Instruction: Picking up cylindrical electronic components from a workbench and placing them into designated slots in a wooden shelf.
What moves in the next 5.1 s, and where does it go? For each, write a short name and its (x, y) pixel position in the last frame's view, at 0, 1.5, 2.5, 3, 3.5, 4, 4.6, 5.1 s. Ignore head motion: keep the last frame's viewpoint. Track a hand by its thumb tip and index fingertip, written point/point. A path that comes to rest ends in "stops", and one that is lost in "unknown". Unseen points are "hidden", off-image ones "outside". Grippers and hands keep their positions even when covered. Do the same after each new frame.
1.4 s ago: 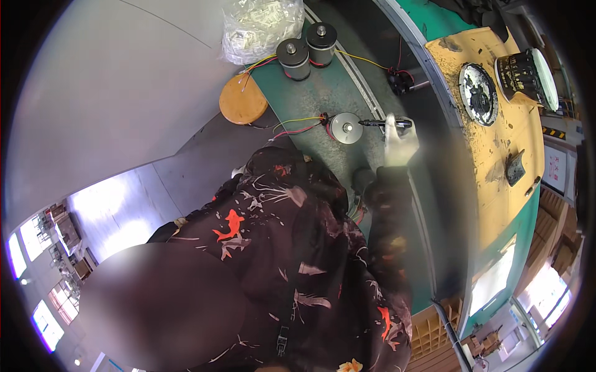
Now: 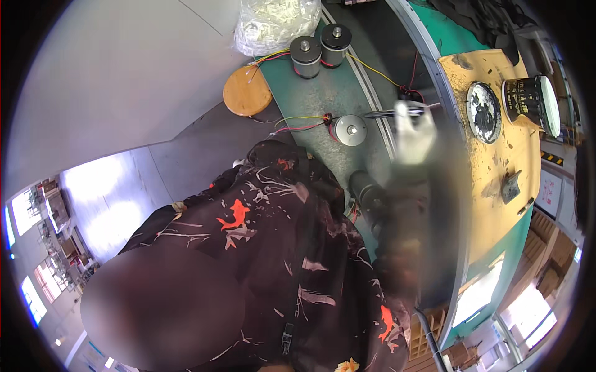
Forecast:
black paint brush: (396, 113) hidden (493, 184) (497, 205) (497, 214) (498, 211) (502, 220) (507, 183)
cylindrical motor with wires: (348, 130) (348, 130) (358, 79) stops
cylindrical motor with wires: (416, 100) (416, 100) (416, 100) (427, 133) (413, 143) (386, 155) (376, 160) (372, 153)
right hand: (404, 104)/(410, 107) (439, 140)/(443, 139) (514, 197)/(508, 191) (510, 224)/(508, 216) (510, 230)/(507, 220) (511, 227)/(508, 217) (513, 230)/(512, 217) (520, 212)/(516, 200)

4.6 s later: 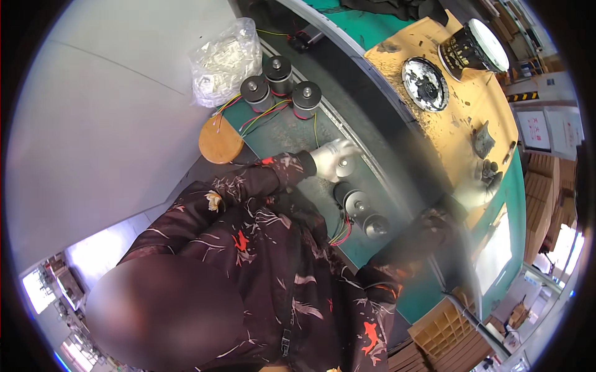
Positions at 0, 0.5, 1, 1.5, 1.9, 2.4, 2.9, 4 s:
black paint brush: (487, 171) (475, 134) (454, 90) (375, 168) (357, 173) (356, 173) (356, 174) (468, 130)
cylindrical motor with wires: (342, 166) (337, 161) (337, 161) (337, 161) (337, 161) (337, 161) (337, 161) (330, 154)
left hand: (337, 173)/(358, 150) (303, 171)/(303, 164) (265, 169)/(257, 166) (259, 170)/(248, 169) (258, 171)/(248, 170) (259, 171)/(248, 170) (259, 172)/(248, 170) (309, 160)/(309, 160)
right hand: (501, 175)/(494, 164) (497, 155)/(489, 146) (461, 81)/(462, 89) (378, 159)/(380, 162) (364, 168)/(365, 172) (363, 167)/(365, 171) (367, 171)/(369, 172) (328, 177)/(311, 171)

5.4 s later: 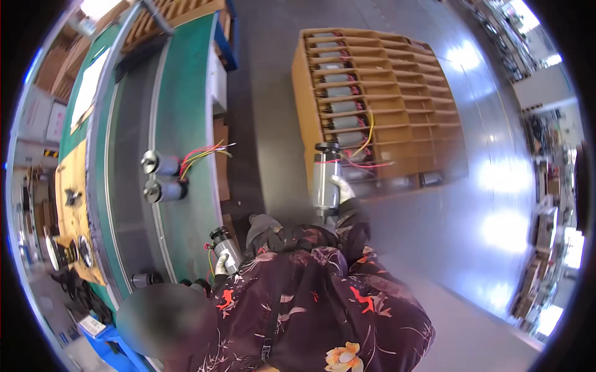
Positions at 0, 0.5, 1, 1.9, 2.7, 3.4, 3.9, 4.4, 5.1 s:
cylindrical motor with wires: (226, 249) (283, 226) (378, 247) (398, 250) (448, 165) (441, 163) (434, 165) stops
cylindrical motor with wires: (326, 179) (395, 226) (401, 180) (391, 172) (398, 171) stops
left hand: (229, 251)/(235, 247) (277, 233)/(280, 233) (356, 260)/(350, 257) (386, 264)/(379, 264) (434, 182)/(424, 170) (422, 177)/(420, 178) (418, 182)/(414, 178) (399, 233)/(392, 232) (397, 190)/(392, 176)
right hand: (339, 177)/(332, 174) (406, 224)/(396, 221) (398, 184)/(397, 175) (390, 177)/(385, 170) (438, 195)/(430, 196) (435, 187)/(435, 173) (427, 189)/(422, 178) (418, 187)/(417, 183) (394, 196)/(390, 179)

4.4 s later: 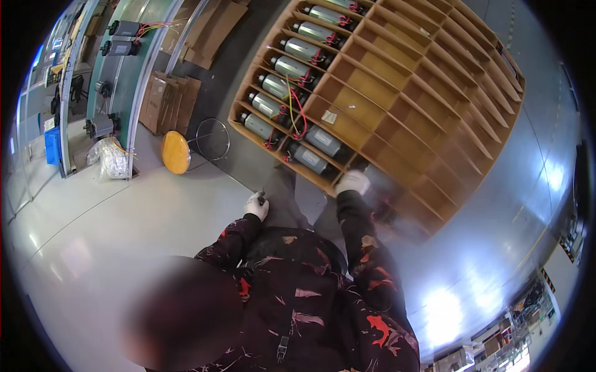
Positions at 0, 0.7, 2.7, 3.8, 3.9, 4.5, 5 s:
cylindrical motor with wires: (103, 88) (103, 88) (103, 88) (113, 68) (115, 69) (121, 74) (129, 73)
left hand: (269, 199)/(267, 191) (304, 157)/(313, 138) (189, 166)/(191, 167) (137, 107)/(142, 108) (130, 95)/(134, 94) (124, 83)/(129, 83) (132, 65)/(130, 78)
right hand: (342, 181)/(350, 178) (306, 162)/(319, 143) (256, 98)/(261, 97) (115, 70)/(117, 63) (119, 71)/(122, 67) (124, 68)/(127, 62) (120, 85)/(129, 82)

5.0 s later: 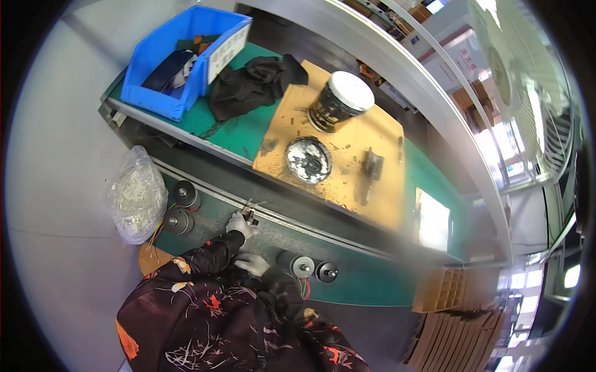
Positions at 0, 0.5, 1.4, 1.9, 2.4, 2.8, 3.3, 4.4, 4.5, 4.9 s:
black paint brush: (372, 177) (372, 177) (352, 159) (337, 147) (329, 173) (276, 226) (277, 226) (335, 149) (340, 149) (273, 218)
cylindrical motor with wires: (248, 221) (255, 223) (251, 243) stops
left hand: (257, 230)/(241, 214) (261, 233)/(251, 214) (200, 278)/(202, 276) (196, 282)/(199, 278) stops
right hand: (236, 265)/(237, 262) (289, 267)/(286, 261) (385, 167)/(388, 162) (345, 140)/(345, 143) (331, 169)/(334, 167) (276, 218)/(282, 219) (277, 219)/(283, 218) (347, 142)/(349, 145) (344, 141)/(347, 143) (281, 208)/(283, 202)

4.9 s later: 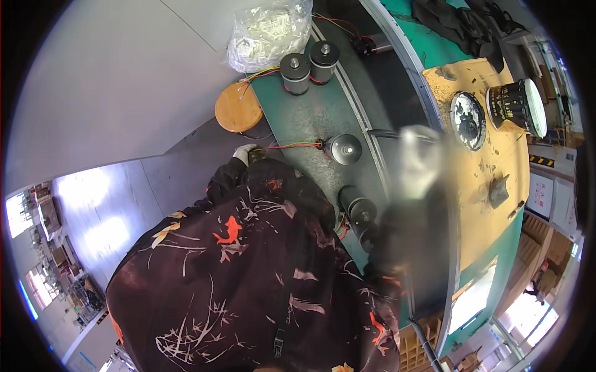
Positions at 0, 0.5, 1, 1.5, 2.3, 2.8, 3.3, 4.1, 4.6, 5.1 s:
black paint brush: (399, 135) (361, 139) (361, 139) (360, 137) (485, 195) (485, 189) (489, 137) (391, 229) (389, 226) (487, 215)
cylindrical motor with wires: (344, 149) (344, 149) (344, 149) (344, 149) (347, 147) (345, 94) (347, 99) stops
left hand: (253, 144)/(259, 145) (254, 144)/(259, 146) (253, 144)/(259, 146) (250, 144)/(256, 145) (342, 163)/(359, 136) (340, 104)/(362, 87) (263, 143)/(252, 134) (255, 163)/(247, 161) (250, 162)/(245, 162) (248, 173)/(242, 173)
right hand: (415, 132)/(419, 131) (362, 131)/(367, 135) (362, 133)/(366, 136) (365, 132)/(370, 134) (501, 205)/(494, 199) (500, 194)/(496, 190) (499, 134)/(499, 138) (401, 228)/(400, 230) (398, 226)/(397, 227) (495, 218)/(491, 217)

